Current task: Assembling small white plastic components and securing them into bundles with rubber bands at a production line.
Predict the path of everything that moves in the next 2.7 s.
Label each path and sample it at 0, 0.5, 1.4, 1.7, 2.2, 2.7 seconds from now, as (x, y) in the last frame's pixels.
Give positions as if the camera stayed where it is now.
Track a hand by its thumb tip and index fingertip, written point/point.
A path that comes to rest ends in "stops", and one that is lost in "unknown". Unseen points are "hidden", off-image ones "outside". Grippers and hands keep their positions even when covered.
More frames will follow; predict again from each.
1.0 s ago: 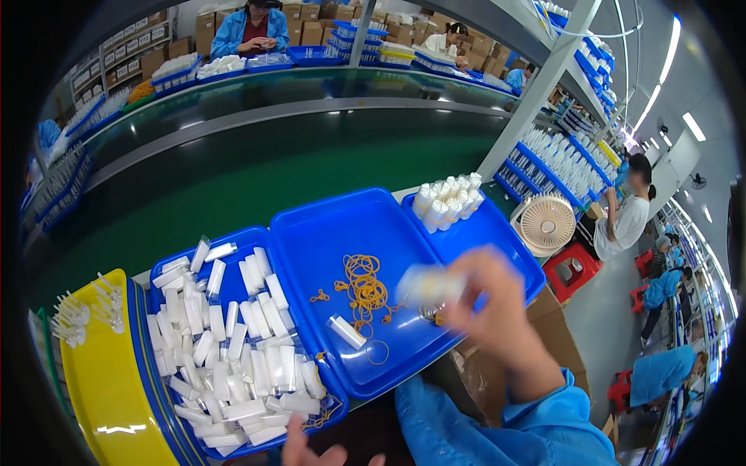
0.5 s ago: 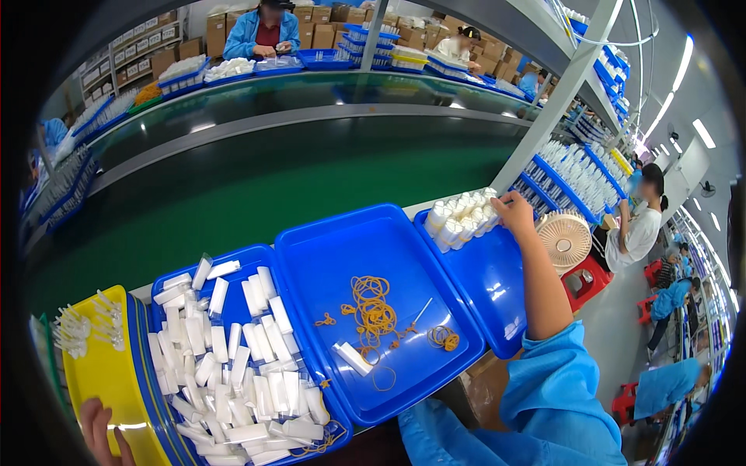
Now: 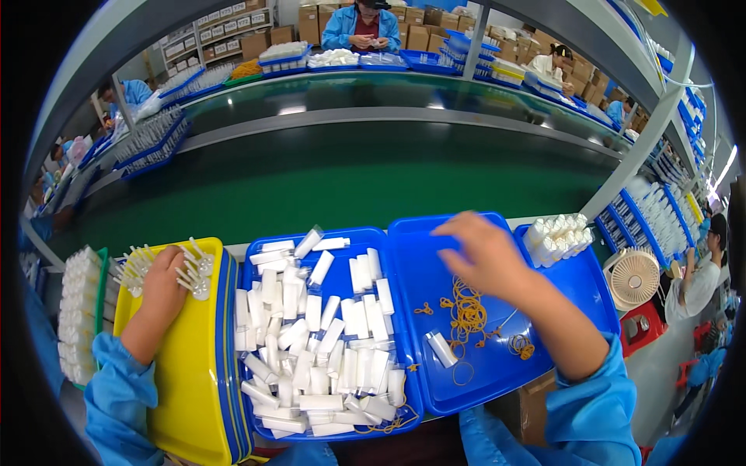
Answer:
clear base with white prongs: (186, 270) (201, 275) (364, 429) (386, 433) (389, 425) (375, 428)
white tube with clear sleeve: hidden (329, 263) (405, 359) (415, 359) (418, 370) (396, 422)
left hand: (184, 275)/(186, 258) (209, 304)/(205, 297) (365, 446)/(351, 431) (384, 446)/(377, 437) (388, 443)/(386, 437) (383, 464)/(382, 457)
right hand: (449, 255)/(442, 232) (343, 273)/(333, 263) (399, 364)/(392, 304) (413, 355)/(406, 305) (417, 366)/(403, 321) (400, 423)/(377, 377)

